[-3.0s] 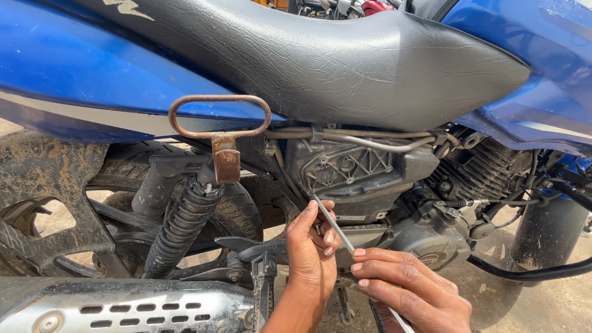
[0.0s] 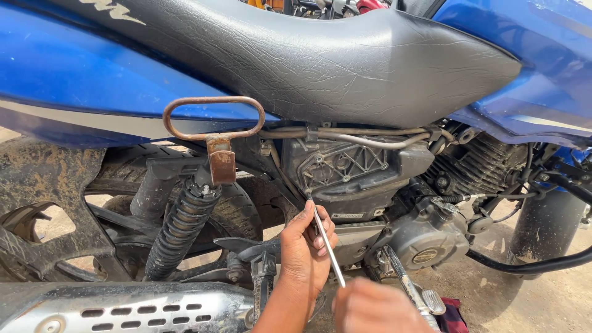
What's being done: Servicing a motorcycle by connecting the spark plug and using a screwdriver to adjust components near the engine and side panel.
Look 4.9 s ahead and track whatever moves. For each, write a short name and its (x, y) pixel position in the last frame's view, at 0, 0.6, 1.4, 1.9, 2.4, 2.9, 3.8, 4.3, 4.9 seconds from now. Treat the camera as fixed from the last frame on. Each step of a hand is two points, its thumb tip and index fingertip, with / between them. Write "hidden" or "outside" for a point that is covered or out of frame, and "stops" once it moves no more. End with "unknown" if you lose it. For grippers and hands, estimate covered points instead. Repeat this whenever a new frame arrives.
left hand: (306, 202)/(321, 216) (309, 204)/(327, 217) (310, 210)/(323, 217) (307, 207)/(321, 222) (306, 204)/(319, 220) (304, 202)/(327, 203) (309, 202)/(324, 205) (311, 204)/(319, 215) (305, 208)/(304, 203)
right hand: outside/(345, 314) (354, 313)/(349, 298) (338, 323)/(346, 311) (336, 323)/(336, 310) (337, 328)/(332, 315) (335, 280)/(331, 267) (322, 277)/(325, 259) (330, 277)/(335, 265) (331, 276)/(333, 262)

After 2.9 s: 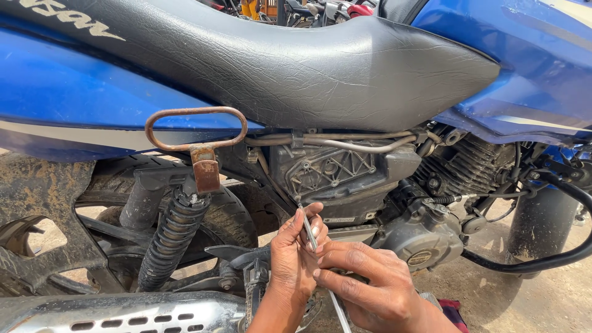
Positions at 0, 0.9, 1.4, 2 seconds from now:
left hand: (296, 208)/(319, 208) (302, 208)/(317, 210) (304, 209)/(312, 220) (298, 214)/(297, 209)

